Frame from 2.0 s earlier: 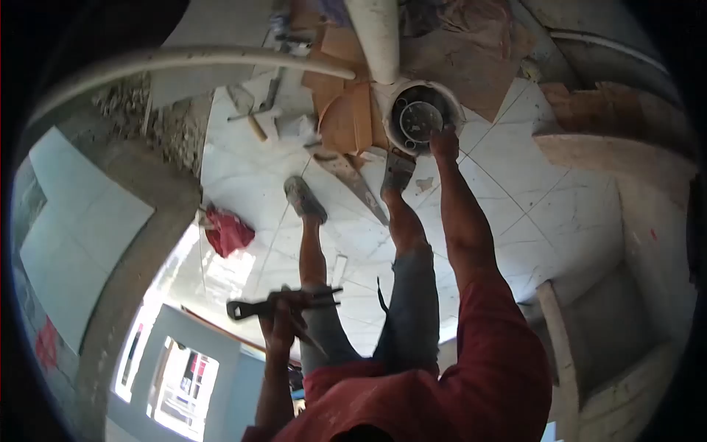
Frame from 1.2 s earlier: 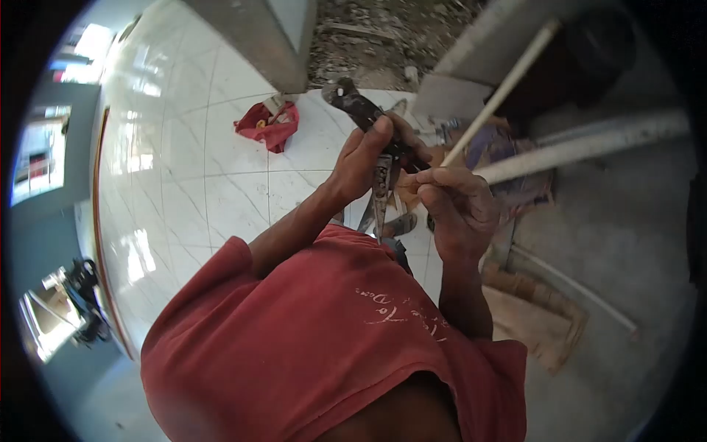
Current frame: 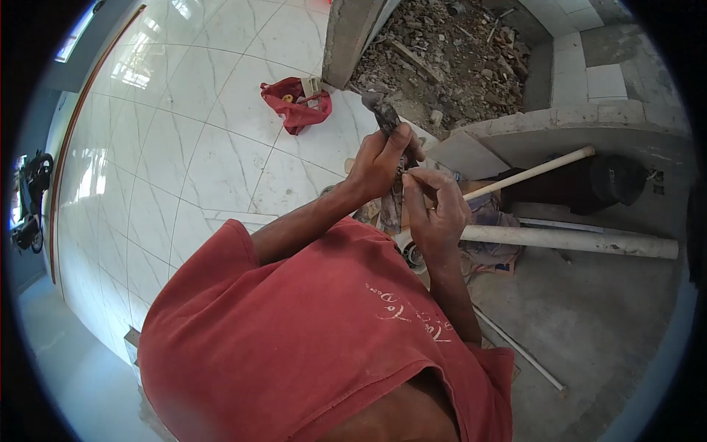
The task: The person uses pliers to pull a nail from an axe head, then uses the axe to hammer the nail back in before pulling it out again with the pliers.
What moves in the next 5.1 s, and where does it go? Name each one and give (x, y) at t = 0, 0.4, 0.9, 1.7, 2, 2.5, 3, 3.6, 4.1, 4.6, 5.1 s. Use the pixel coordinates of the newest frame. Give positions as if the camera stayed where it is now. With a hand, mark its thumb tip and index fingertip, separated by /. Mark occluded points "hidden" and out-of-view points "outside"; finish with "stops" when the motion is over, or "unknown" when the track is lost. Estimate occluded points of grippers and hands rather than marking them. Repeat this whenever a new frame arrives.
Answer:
black-handled pincer pliers: (391, 125) (388, 120) (416, 129) (470, 160) (466, 162) (503, 231) (485, 191) (459, 169) (479, 204) (507, 235) (475, 226)
small axe with wooden handle: (393, 193) (389, 186) (388, 188) (399, 208) (397, 210) (409, 185) (426, 184) (424, 176) (422, 182) (432, 177) (425, 174)
metal nail: (403, 170) (403, 172) (411, 173) (422, 175) (429, 186) (437, 158) (450, 150) (444, 137) (442, 145) (453, 146) (442, 147)
left hand: (402, 123)/(415, 153) (396, 116)/(412, 149) (400, 112)/(418, 130) (425, 185)/(415, 187) (420, 197)/(416, 193) (432, 172)/(428, 166) (447, 157)/(438, 159) (440, 146)/(434, 150) (437, 152)/(432, 152) (445, 150)/(445, 146) (439, 152)/(436, 148)
right hand: (407, 183)/(414, 175) (405, 188)/(426, 160) (416, 176)/(436, 139) (441, 179)/(438, 181) (448, 184)/(448, 173) (486, 259)/(498, 226) (448, 218)/(483, 193) (424, 189)/(451, 179) (453, 228)/(483, 204) (477, 255)/(514, 227) (457, 259)/(479, 225)

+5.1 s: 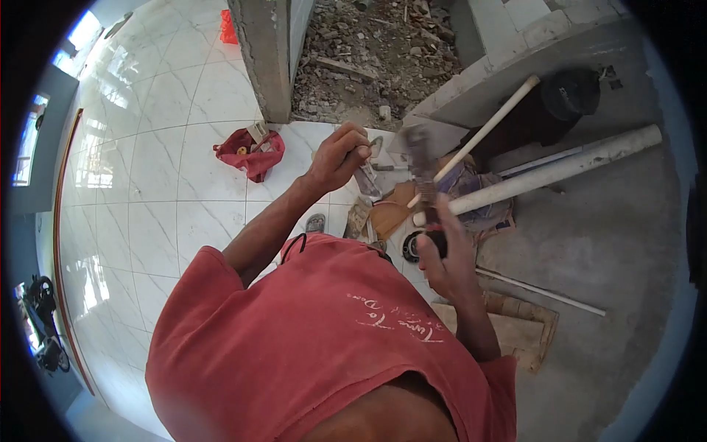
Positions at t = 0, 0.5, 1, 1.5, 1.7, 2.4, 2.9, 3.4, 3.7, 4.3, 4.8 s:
black-handled pincer pliers: (429, 204) (507, 221) (483, 245) (445, 217) (466, 213) (419, 207) (517, 284) (385, 199) (479, 262) (490, 257) (505, 306)
small axe with wooden handle: (365, 177) (344, 169) (343, 173) (343, 165) (337, 164) (330, 167) (332, 173) (327, 173) (326, 172) (322, 176) (331, 177)
left hand: (369, 151)/(365, 148) (344, 118)/(357, 132) (348, 119)/(358, 127) (350, 109)/(358, 118) (344, 109)/(353, 115) (336, 111)/(344, 116) (341, 116)/(348, 122) (335, 113)/(344, 121) (338, 111)/(345, 121) (333, 117)/(342, 124) (345, 115)/(352, 124)
right hand: (423, 242)/(433, 202) (455, 258)/(467, 208) (435, 254)/(438, 239) (428, 236)/(427, 223) (434, 241)/(439, 213) (415, 226)/(412, 216) (434, 259)/(429, 251) (391, 229)/(398, 220) (415, 257)/(418, 252) (438, 263)/(434, 237) (452, 295)/(435, 273)

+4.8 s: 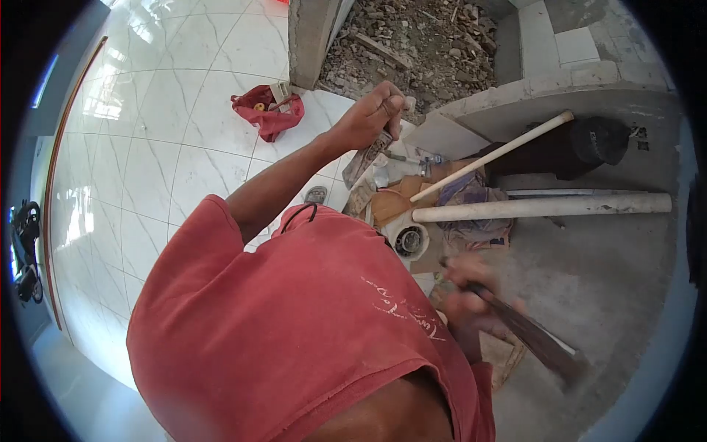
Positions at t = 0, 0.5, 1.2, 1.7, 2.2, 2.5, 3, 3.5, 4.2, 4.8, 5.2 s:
black-handled pincer pliers: (517, 324) (412, 197) (536, 314) (430, 204) (442, 200) (420, 191) (515, 292) (515, 292) (538, 281) (424, 191) (454, 202)
left hand: (399, 98)/(401, 108) (407, 89)/(407, 99) (405, 91)/(403, 100) (404, 89)/(405, 100) (399, 81)/(398, 91) (404, 93)/(403, 102) (394, 104)/(390, 111) (403, 97)/(398, 104) (396, 90)/(393, 98) (397, 97)/(393, 105) (395, 92)/(392, 100)
right hand: (472, 304)/(456, 277) (420, 231)/(424, 220) (481, 296)/(483, 265) (425, 239)/(429, 225) (428, 225)/(441, 202) (418, 226)/(423, 215) (457, 262)/(457, 247) (460, 263)/(455, 237) (478, 265)/(484, 233) (423, 219)/(431, 195) (439, 219)/(449, 202)

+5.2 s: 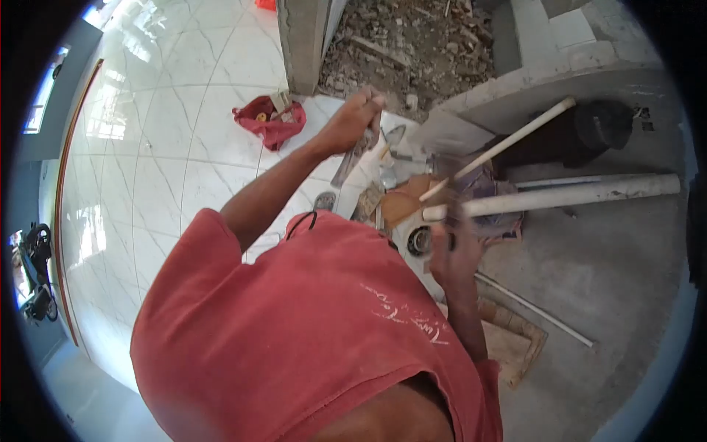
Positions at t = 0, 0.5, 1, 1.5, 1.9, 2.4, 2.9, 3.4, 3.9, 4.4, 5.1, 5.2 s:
black-handled pincer pliers: (452, 204) (442, 204) (444, 161) (455, 175) (467, 182) (483, 224) (461, 245) (409, 232) (400, 236) (397, 234) (457, 230) (468, 229)
small axe with wooden handle: (355, 155) (355, 152) (362, 143) (381, 134) (432, 128) (473, 191) (462, 232) (409, 234) (400, 239) (398, 237) (454, 225) (464, 226)
metal nail: hidden hidden hidden hidden hidden hidden hidden hidden hidden hidden (478, 235) (496, 235)
left hand: (385, 95)/(383, 103) (381, 93)/(381, 103) (379, 82)/(391, 89) (406, 81)/(432, 92) (433, 149)/(442, 132) (478, 206)/(475, 194) (470, 246)/(457, 232) (410, 240)/(409, 234) (401, 246)/(401, 240) (399, 244)/(398, 238) (460, 234)/(451, 231) (470, 238)/(463, 233)
right hand: (437, 223)/(447, 204) (417, 223)/(427, 196) (407, 177)/(422, 171) (411, 193)/(425, 190) (421, 185)/(434, 188) (464, 222)/(465, 221) (455, 251)/(459, 243) (423, 251)/(421, 252) (426, 239)/(426, 238) (423, 240)/(424, 242) (486, 233)/(485, 225) (504, 234)/(506, 222)

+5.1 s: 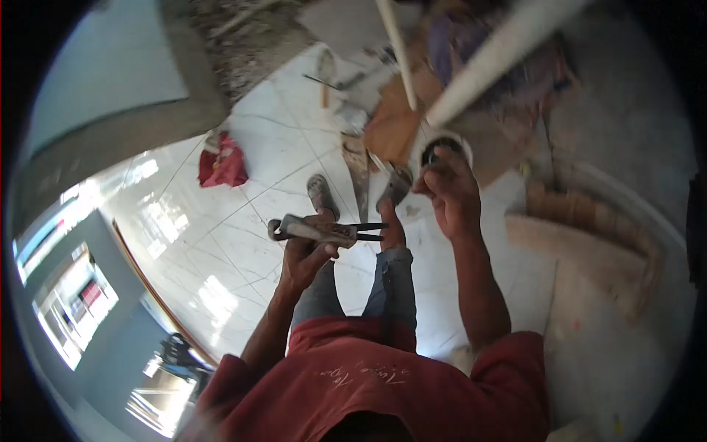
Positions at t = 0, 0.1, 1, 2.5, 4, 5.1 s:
black-handled pincer pliers: (337, 230) (291, 266) (163, 414) (193, 433) (188, 419) (188, 428)
small axe with wooden handle: (318, 231) (276, 270) (168, 416) (196, 433) (191, 421) (193, 429)
metal nail: (415, 190) (367, 242) (159, 430) (181, 437) (177, 425) (182, 436)
left hand: (332, 245)/(334, 232) (294, 291)/(300, 269) (170, 420)/(160, 413) (192, 432)/(190, 430) (194, 428)/(187, 413) (194, 432)/(186, 423)
right hand: (429, 177)/(433, 149) (386, 229)/(393, 176) (160, 429)/(153, 433) (174, 435)/(170, 434) (172, 425)/(168, 423) (180, 432)/(176, 438)

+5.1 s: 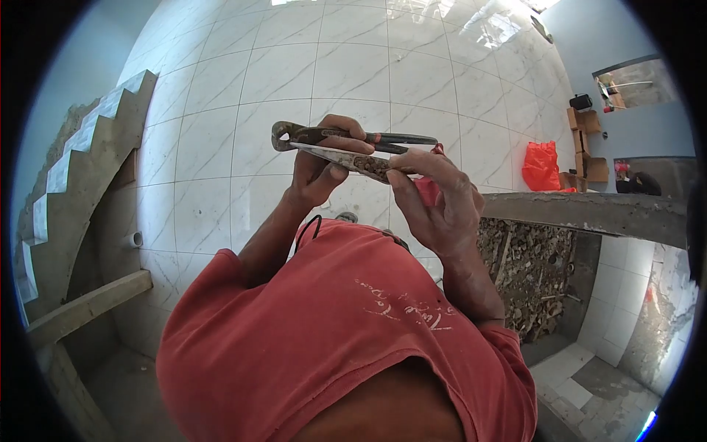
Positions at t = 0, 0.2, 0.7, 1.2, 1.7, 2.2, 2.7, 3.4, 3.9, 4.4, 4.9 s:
black-handled pincer pliers: (356, 137) (360, 139) (366, 144) (329, 137) (324, 137) (330, 137) (376, 162) (479, 172) (468, 196) (450, 193) (504, 156)
small axe with wooden handle: (348, 161) (353, 162) (361, 162) (362, 157) (365, 153) (371, 152) (381, 154) (372, 126) (372, 125) (378, 127) (392, 129)
metal nail: (391, 169) (396, 174) (403, 176) (404, 169) (401, 163) (408, 163) (419, 168) (406, 129) (409, 135) (409, 134) (421, 130)
left hand: (347, 171)/(369, 147) (347, 172)/(375, 149) (361, 172)/(380, 154) (365, 170)/(372, 147) (368, 167)/(371, 150) (373, 158)/(381, 164) (371, 161)/(390, 168) (371, 136)/(380, 146) (374, 138)/(381, 138) (379, 137)/(387, 140) (393, 139)/(401, 142)
right hand: (398, 172)/(412, 153) (398, 183)/(419, 167) (405, 182)/(424, 173) (409, 175)/(425, 164) (405, 171)/(416, 164) (411, 170)/(433, 142) (404, 213)/(397, 174) (483, 214)/(493, 185) (468, 249)/(479, 207) (461, 246)/(471, 208) (449, 189)/(465, 183)

